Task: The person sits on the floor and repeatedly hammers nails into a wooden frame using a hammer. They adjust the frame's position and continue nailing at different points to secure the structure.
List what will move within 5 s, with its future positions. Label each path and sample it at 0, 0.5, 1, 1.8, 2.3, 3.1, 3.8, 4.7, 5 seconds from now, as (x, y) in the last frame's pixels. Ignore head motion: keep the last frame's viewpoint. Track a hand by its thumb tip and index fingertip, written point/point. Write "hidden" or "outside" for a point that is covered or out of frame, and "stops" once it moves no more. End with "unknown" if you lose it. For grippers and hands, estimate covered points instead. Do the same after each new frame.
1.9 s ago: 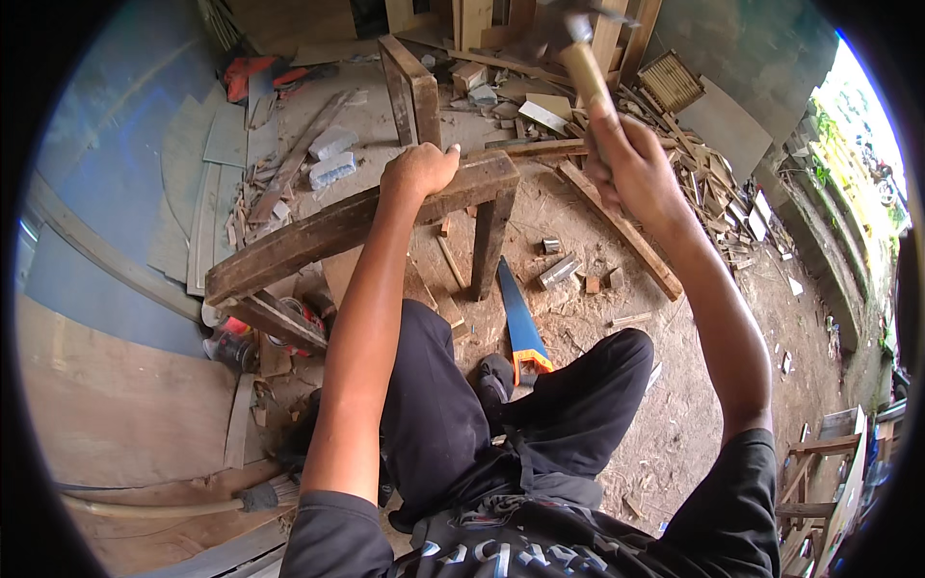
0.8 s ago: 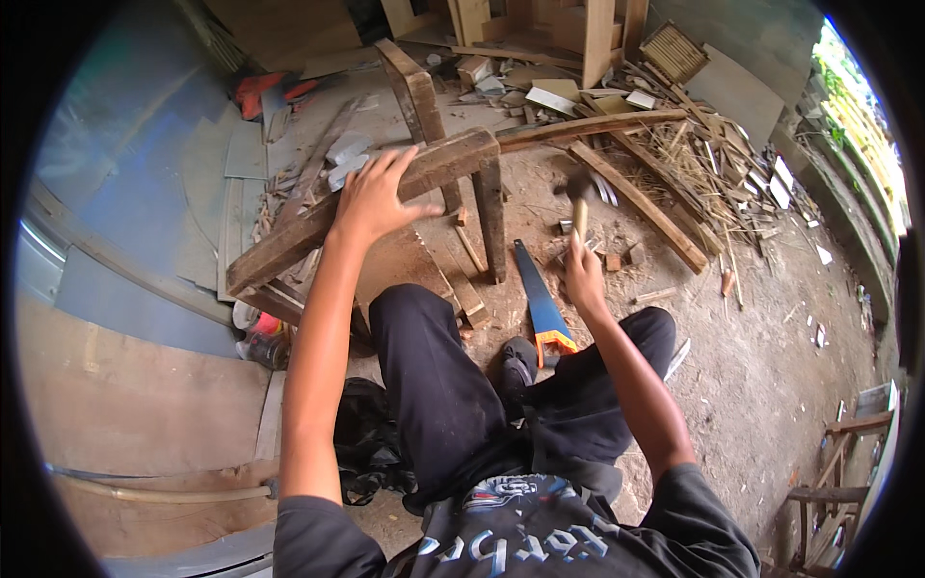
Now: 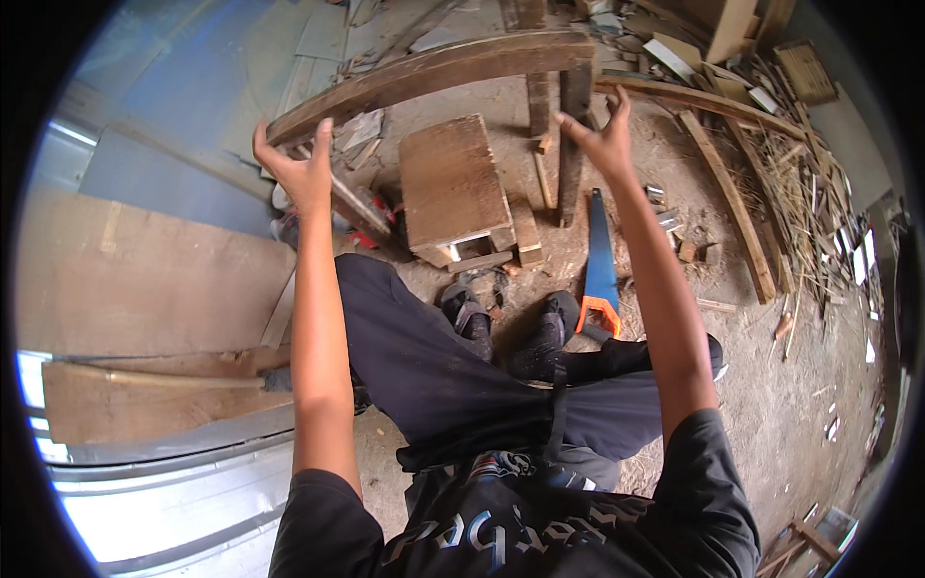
U-shaped wooden frame: (426, 72) (439, 78) (452, 125) (453, 130) (452, 105) (450, 80) (452, 96) (462, 121) (463, 119)
wooden-handled claw hammer: (652, 275) (638, 302) stops
left hand: (342, 125)/(271, 120) (344, 166)/(327, 157) (341, 204)/(328, 190) (340, 208)/(326, 193) (338, 189)/(326, 178) (339, 164)/(332, 158) (346, 185)/(333, 175) (361, 212)/(347, 202) (368, 213)/(357, 208)
right hand: (560, 122)/(619, 92) (576, 133)/(589, 110) (591, 170)/(594, 160) (588, 178)/(594, 171) (595, 156)/(605, 153) (575, 150)/(590, 149) (577, 172)/(587, 167) (586, 180)/(595, 177) (575, 188)/(585, 184)

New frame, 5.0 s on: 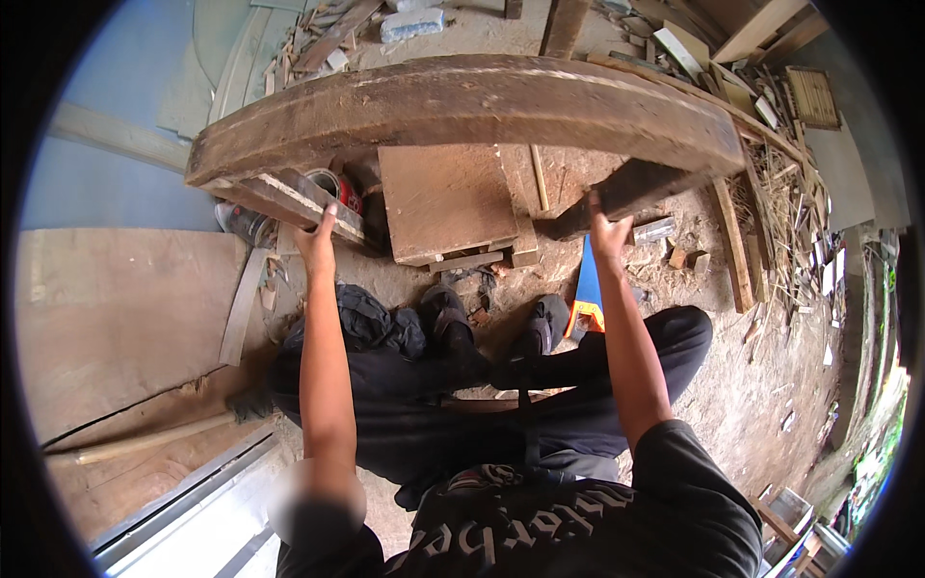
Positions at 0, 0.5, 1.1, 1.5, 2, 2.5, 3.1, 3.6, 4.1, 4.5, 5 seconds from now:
U-shaped wooden frame: (470, 100) outside hidden hidden hidden outside (455, 142) (460, 91) (488, 112) (639, 238) (488, 70)
left hand: (337, 210)/(321, 201) (298, 189)/(291, 184) (218, 190)/(244, 182) (211, 213)/(244, 190) (190, 224)/(229, 194) (257, 275)/(250, 227) (306, 265)/(298, 235) (311, 229)/(314, 232) (274, 234)/(221, 240) (511, 309)/(540, 273) (497, 88)/(452, 30)
right hand: (588, 196)/(597, 190) (606, 174)/(616, 174) (660, 193)/(664, 191) (674, 229)/(687, 206) (687, 218)/(697, 198) (626, 215)/(637, 202) (583, 207)/(594, 199) (576, 197)/(590, 188) (597, 185)/(656, 159) (657, 220)/(748, 215) (644, 265)/(691, 251)

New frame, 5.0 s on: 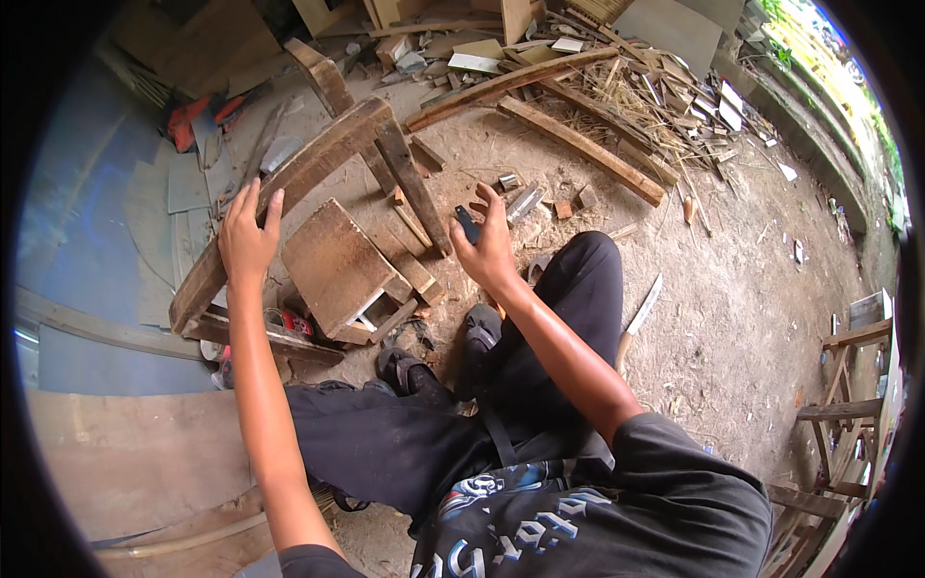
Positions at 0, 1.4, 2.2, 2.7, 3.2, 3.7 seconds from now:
U-shaped wooden frame: (277, 188) (271, 212) (286, 181) (255, 171) (252, 169) (262, 177)
left hand: (282, 194)/(256, 180) (300, 232)/(285, 201) (333, 169)/(305, 132) (292, 151)/(279, 123) (269, 167)/(257, 148) (269, 198)/(255, 167)
right hand: (457, 222)/(483, 184) (450, 194)/(471, 159) (515, 309)/(526, 280) (525, 319)/(536, 292) (514, 324)/(519, 296) (449, 236)/(439, 179)

